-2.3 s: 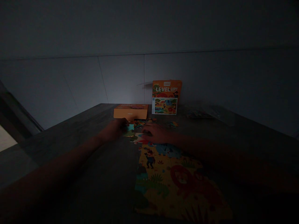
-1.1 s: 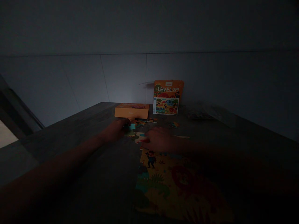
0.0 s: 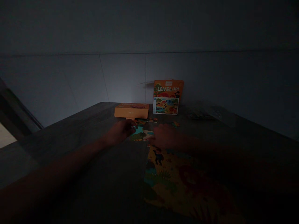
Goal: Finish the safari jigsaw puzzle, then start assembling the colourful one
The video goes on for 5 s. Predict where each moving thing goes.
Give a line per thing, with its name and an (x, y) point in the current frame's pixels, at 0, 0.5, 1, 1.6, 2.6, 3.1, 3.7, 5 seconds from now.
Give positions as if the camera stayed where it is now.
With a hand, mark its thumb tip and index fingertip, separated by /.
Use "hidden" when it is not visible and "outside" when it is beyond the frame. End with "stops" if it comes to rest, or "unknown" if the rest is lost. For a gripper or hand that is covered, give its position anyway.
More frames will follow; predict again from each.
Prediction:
turquoise and green tree puzzle piece: (138, 134) (136, 135) (132, 133) (132, 133) (133, 134) (135, 138) (136, 147) (135, 177)
left hand: (133, 130)/(135, 128) (133, 132)/(135, 130) (126, 132)/(129, 128) (127, 132)/(129, 129) (128, 133)/(131, 131) (130, 135)/(136, 133) (138, 157)/(141, 143) (128, 197)/(137, 171)
right hand: (147, 139)/(156, 136) (148, 139)/(153, 137) (147, 139)/(146, 140) (154, 139)/(153, 139) (169, 152)/(163, 140) (169, 150)/(161, 139) (172, 152)/(160, 142) (169, 155)/(154, 144)

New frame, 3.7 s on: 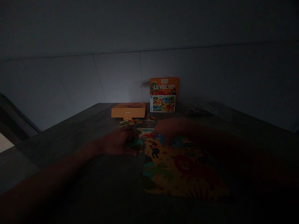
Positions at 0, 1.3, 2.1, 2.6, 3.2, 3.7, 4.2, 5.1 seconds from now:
turquoise and green tree puzzle piece: (135, 144) (134, 173) (136, 178) stops
left hand: (137, 154)/(139, 140) (128, 191)/(136, 167) (129, 197)/(133, 168) (137, 138)/(135, 136) (128, 129)/(129, 127) (126, 127)/(126, 126) (127, 127)/(126, 120) (133, 129)/(135, 126)
right hand: (170, 147)/(158, 139) (167, 150)/(152, 141) (167, 150)/(151, 139) (158, 121)/(156, 120) (170, 128)/(172, 124) (157, 123)/(154, 115) (153, 122)/(152, 118) (152, 126)/(148, 127)

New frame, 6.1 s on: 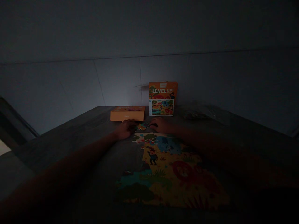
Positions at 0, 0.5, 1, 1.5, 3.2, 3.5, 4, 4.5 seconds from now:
turquoise and yellow hippo puzzle piece: (142, 127) (141, 127) (143, 125) (134, 126) (138, 159) (137, 155) (135, 161) (135, 163)
left hand: (134, 129)/(138, 126) (135, 129)/(137, 122) (138, 127)/(139, 117) (130, 125)/(126, 125) (137, 152)/(131, 154) (135, 152)/(133, 148) (134, 155)/(128, 158) (134, 157)/(127, 159)

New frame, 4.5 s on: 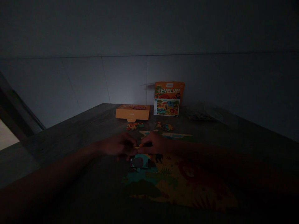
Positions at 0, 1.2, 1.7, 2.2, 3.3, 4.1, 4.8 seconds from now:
left hand: (139, 154)/(132, 156) (138, 157)/(137, 156) (137, 172)/(138, 155) (136, 172)/(136, 155) (136, 170)/(138, 155) (136, 170)/(137, 155) (134, 131)/(133, 123)
right hand: (138, 153)/(148, 152) (139, 158)/(143, 150) (139, 160)/(143, 150) (139, 161)/(143, 151) (148, 159)/(142, 152) (153, 163)/(141, 151) (155, 158)/(144, 151)

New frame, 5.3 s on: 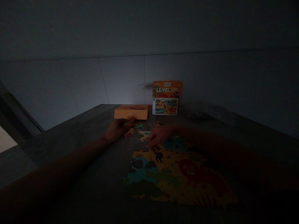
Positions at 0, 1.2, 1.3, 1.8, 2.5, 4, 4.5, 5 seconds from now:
yellow and red puzzle piece: (129, 132) (143, 142) (143, 141) (143, 139) (142, 143) (144, 147) stops
left hand: (133, 127)/(131, 124) (140, 139)/(138, 138) (140, 138)/(137, 136) (140, 143)/(136, 135) (139, 148)/(141, 141) (138, 149)/(142, 142) stops
right hand: (148, 148)/(151, 151) (157, 152)/(152, 148) (153, 152)/(153, 148) (145, 134)/(151, 133) (143, 143)/(148, 142) (145, 146)/(151, 144) stops

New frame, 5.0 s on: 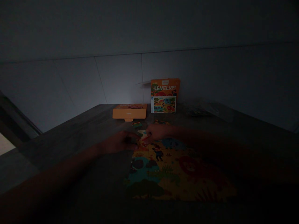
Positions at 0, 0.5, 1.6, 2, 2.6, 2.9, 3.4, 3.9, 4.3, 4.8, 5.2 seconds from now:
grey and turquoise puzzle piece: hidden (159, 126) (147, 132) (140, 131) (135, 140) (127, 160) (125, 164) stops
left hand: (139, 148)/(142, 143) (139, 147)/(143, 145) (142, 137)/(142, 135) (139, 133)/(136, 136) (135, 139)/(136, 136) (129, 154)/(128, 151) (126, 162)/(128, 153) (126, 162)/(128, 151) (126, 163)/(126, 152) (130, 161)/(127, 151) (136, 144)/(132, 141)
right hand: (144, 146)/(151, 141) (160, 119)/(163, 118) (144, 119)/(147, 120) (142, 128)/(141, 124) (140, 136)/(139, 136) (141, 138)/(141, 139) (141, 140)/(140, 139) (141, 139)/(140, 139) (141, 139)/(140, 138) (147, 127)/(144, 127) (145, 132)/(147, 131)

